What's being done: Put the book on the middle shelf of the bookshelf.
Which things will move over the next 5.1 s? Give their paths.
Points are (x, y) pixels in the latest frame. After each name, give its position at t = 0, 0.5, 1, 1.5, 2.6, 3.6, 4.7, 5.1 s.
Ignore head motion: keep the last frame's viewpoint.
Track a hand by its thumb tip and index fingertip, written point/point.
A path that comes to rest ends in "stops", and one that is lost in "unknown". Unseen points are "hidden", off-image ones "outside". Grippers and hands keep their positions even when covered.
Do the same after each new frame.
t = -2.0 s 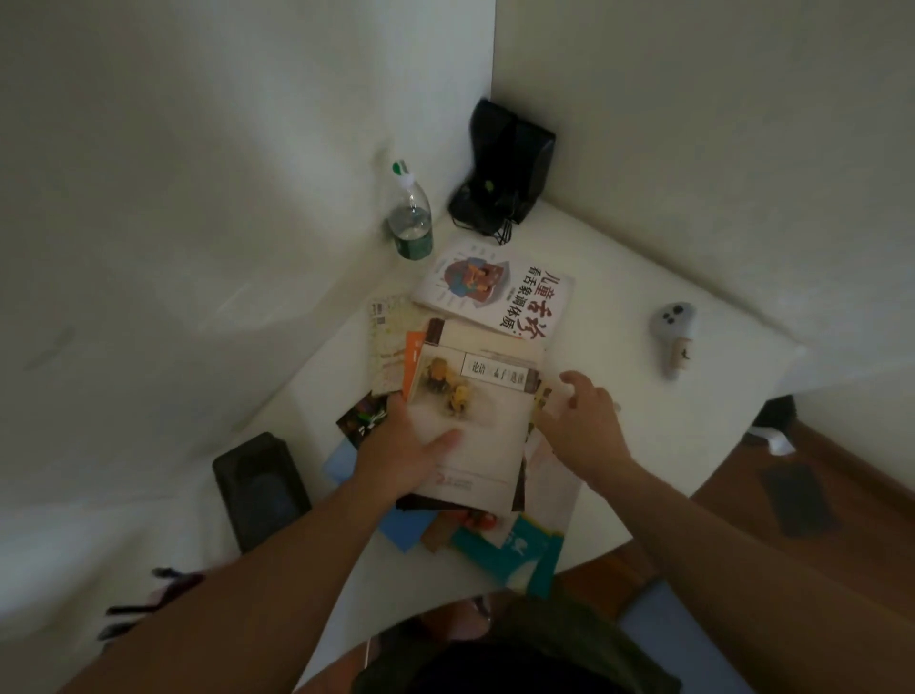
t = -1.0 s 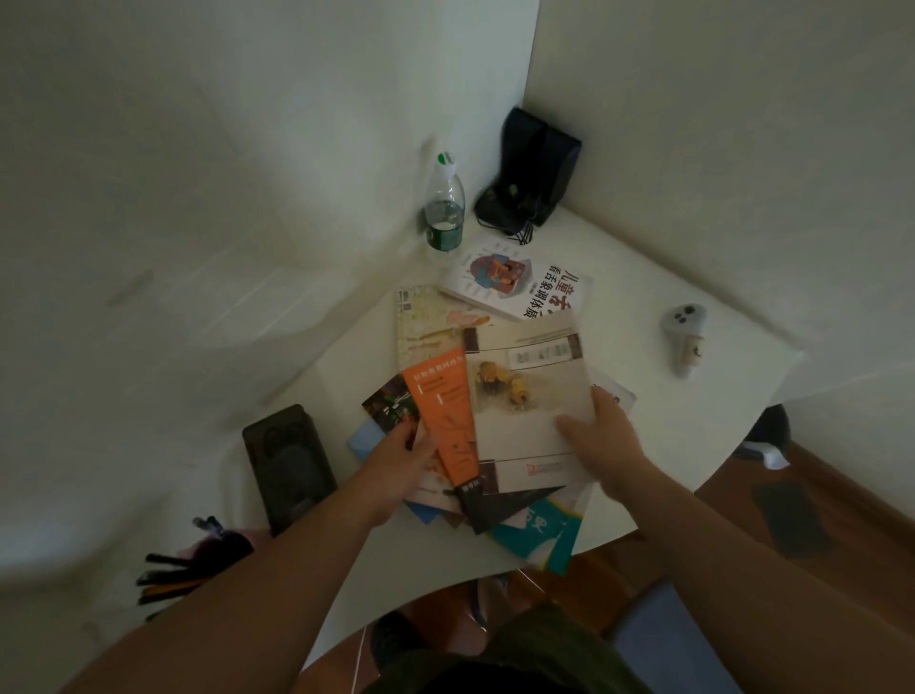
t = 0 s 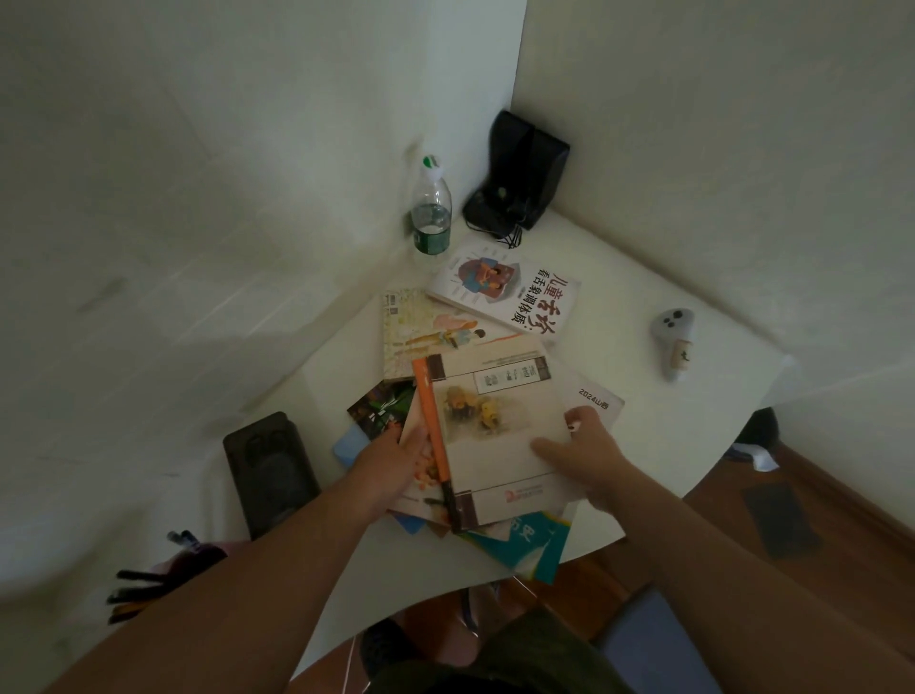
beige book with two sages on the cover: (506, 431) (605, 415) (490, 438) (483, 446) (459, 382) hidden hidden hidden
orange book: (433, 436) (538, 400) (426, 412) (418, 396) hidden hidden hidden hidden
salad cookbook: (419, 472) (460, 443) (399, 490) hidden hidden hidden hidden hidden
left hand: (428, 417)/(427, 427) (419, 423)/(422, 426) (427, 401)/(447, 434) (462, 447)/(448, 425) (434, 404)/(409, 375) unknown
right hand: (532, 439)/(556, 421) (626, 444)/(630, 429) (507, 463)/(531, 448) (497, 441)/(500, 436) (465, 385)/(478, 362) unknown

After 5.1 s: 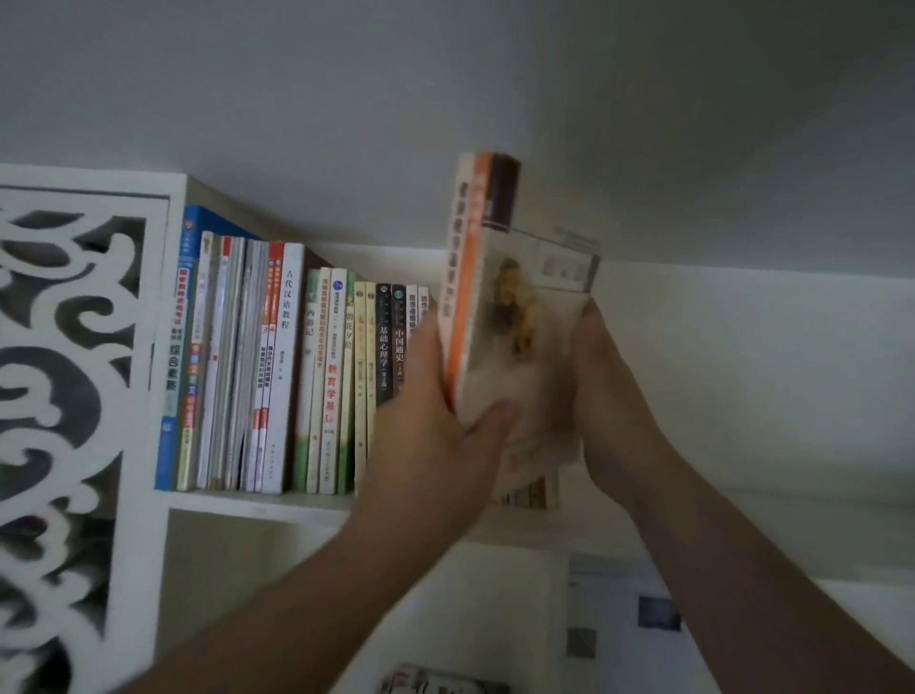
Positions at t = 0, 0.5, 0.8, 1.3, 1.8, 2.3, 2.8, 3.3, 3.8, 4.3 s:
beige book with two sages on the cover: (526, 329) (220, 323) (270, 338) (379, 338) (447, 322) (455, 323) (506, 351) (470, 412) (460, 414) (463, 403)
orange book: (469, 272) (91, 266) (152, 279) (288, 293) (370, 293) (390, 293) (494, 350) (461, 411) (448, 407) (456, 397)
salad cookbook: (456, 265) (76, 248) (138, 261) (270, 275) (345, 284) (361, 284) (483, 342) (450, 423) (436, 405) (443, 396)
set of thin colorful books: (526, 494) (526, 494) (526, 494) (516, 445) (560, 435) (573, 447) (577, 447) (544, 440) (535, 441) (529, 439)
left hand: (520, 400)/(470, 303) (219, 410)/(143, 298) (260, 423)/(189, 305) (375, 421)/(318, 326) (430, 409)/(350, 310) (448, 423)/(383, 330) (501, 417)/(447, 350) (475, 348)/(442, 303) (483, 286)/(475, 287) (461, 229)/(477, 283)
right hand: (582, 311)/(542, 303) (430, 364)/(438, 300) (429, 363)/(436, 306) (454, 350)/(472, 288) (501, 352)/(510, 307) (515, 355)/(523, 312) (494, 347)/(507, 308) (477, 338)/(480, 300) (460, 343)/(482, 301) (474, 348)/(489, 305)

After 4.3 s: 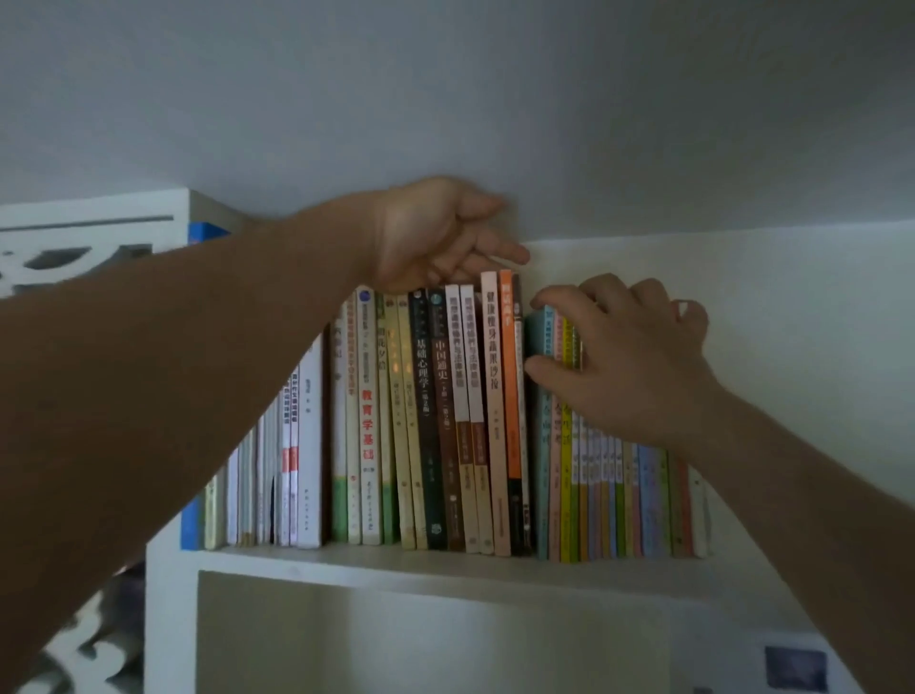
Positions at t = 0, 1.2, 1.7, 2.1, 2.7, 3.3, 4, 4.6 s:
beige book with two sages on the cover: (522, 415) (542, 343) (519, 328) (175, 339) (150, 331) (327, 328) (418, 267) (446, 264)
orange book: (512, 408) (529, 336) (499, 312) outside outside (183, 240) (372, 252) (397, 208)
salad cookbook: (496, 408) (512, 324) (478, 302) outside outside (159, 207) (349, 230) (379, 183)
set of thin colorful books: (615, 458) (619, 460) (617, 455) (597, 461) (577, 459) (621, 446) (629, 456) (646, 458)
group of cream, black and brown books: (436, 418) (436, 418) (436, 418) (436, 418) (425, 430) (477, 445) (487, 454) (511, 440)
left hand: (498, 204)/(522, 268) (558, 402)/(504, 289) (531, 385)/(473, 297) (101, 333)/outside (89, 302)/outside (263, 318)/(178, 225) (405, 325)/(328, 216) (426, 292)/(356, 178)
right hand: (529, 346)/(541, 291) (535, 356)/(533, 283) (529, 341)/(529, 279) (468, 330)/(479, 252) (372, 350)/(411, 287) (434, 346)/(451, 285) (430, 357)/(462, 283) (475, 350)/(502, 293)

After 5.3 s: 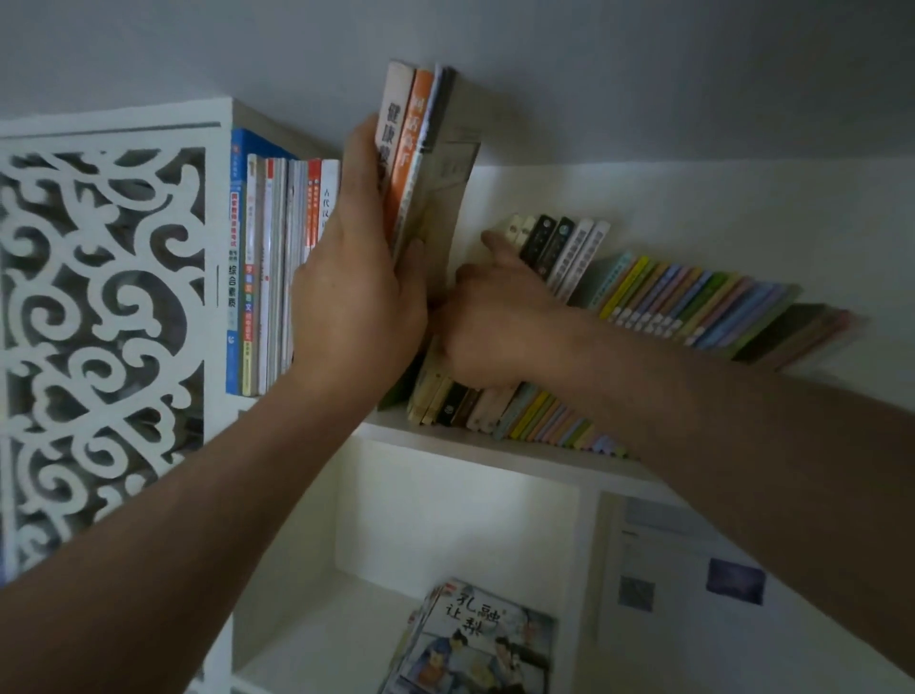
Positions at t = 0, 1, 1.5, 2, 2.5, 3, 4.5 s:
beige book with two sages on the cover: (436, 208) (444, 229) (439, 243) (435, 256) (355, 358) stops
orange book: (409, 157) (440, 165) (424, 192) (409, 218) (401, 230) stops
salad cookbook: (392, 136) (420, 192) (408, 208) (396, 222) stops
set of thin colorful books: (658, 322) (658, 322) (673, 359) (684, 386) (562, 332) (553, 344) (540, 347)
group of cream, black and brown books: (529, 279) (500, 345) (500, 345) (520, 351) (422, 287) (326, 303) (326, 303)
left hand: (416, 230)/(362, 122) (438, 261)/(419, 156) unknown
right hand: (449, 343)/(462, 352) (545, 347)/(538, 302) unknown

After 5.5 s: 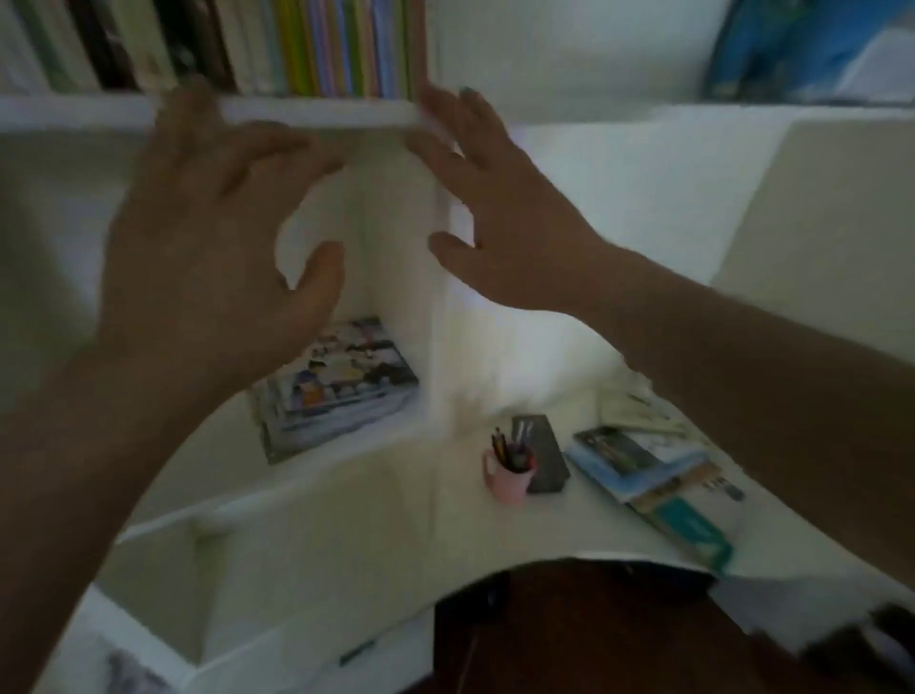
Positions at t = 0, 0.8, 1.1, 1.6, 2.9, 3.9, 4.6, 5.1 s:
white book with tongue illustration: hidden (736, 417) (740, 413) (742, 428) (745, 478) (705, 428) (728, 440) (673, 349)
magazine with lime-green spine: (639, 408) (639, 408) (738, 400) (734, 432) (766, 478) (740, 373) (748, 358) (669, 186)
left hand: (341, 251)/(334, 163) (643, 501)/(646, 482) (665, 446)/(634, 445) (690, 473)/(679, 463) (712, 497)/(704, 493) (685, 461)/(674, 444) (703, 462)/(691, 444) unknown
right hand: (432, 233)/(419, 146) (747, 499)/(738, 486) (753, 452)/(767, 457) (775, 480)/(770, 475) (753, 505)/(747, 514) (712, 454)/(715, 448) (726, 464)/(723, 462) unknown

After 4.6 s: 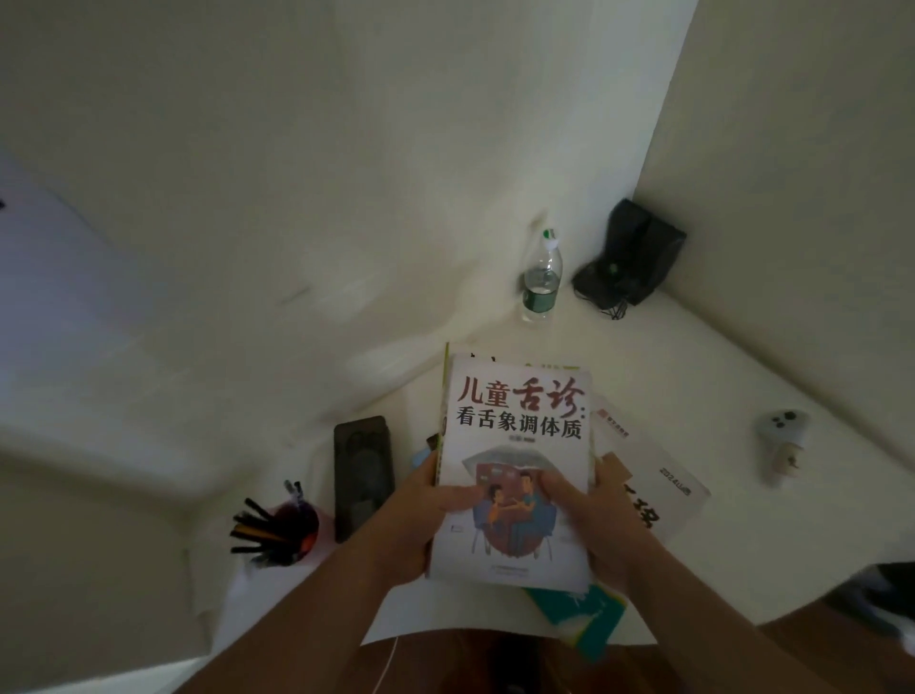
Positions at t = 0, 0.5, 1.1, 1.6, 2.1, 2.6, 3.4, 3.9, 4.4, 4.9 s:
white book with tongue illustration: (515, 472) outside hidden hidden hidden hidden hidden hidden hidden hidden
magazine with lime-green spine: (508, 358) outside hidden hidden hidden hidden hidden hidden hidden hidden

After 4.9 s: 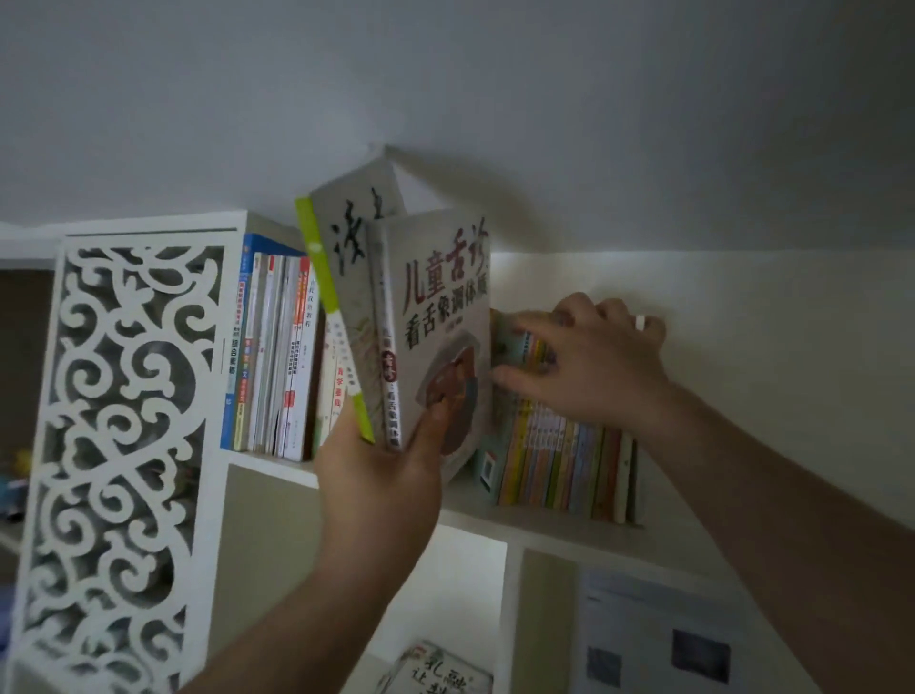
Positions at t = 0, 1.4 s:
white book with tongue illustration: (436, 343) (473, 358)
magazine with lime-green spine: (350, 293) (448, 338)
left hand: (453, 403)/(438, 376) (459, 428)/(456, 390)

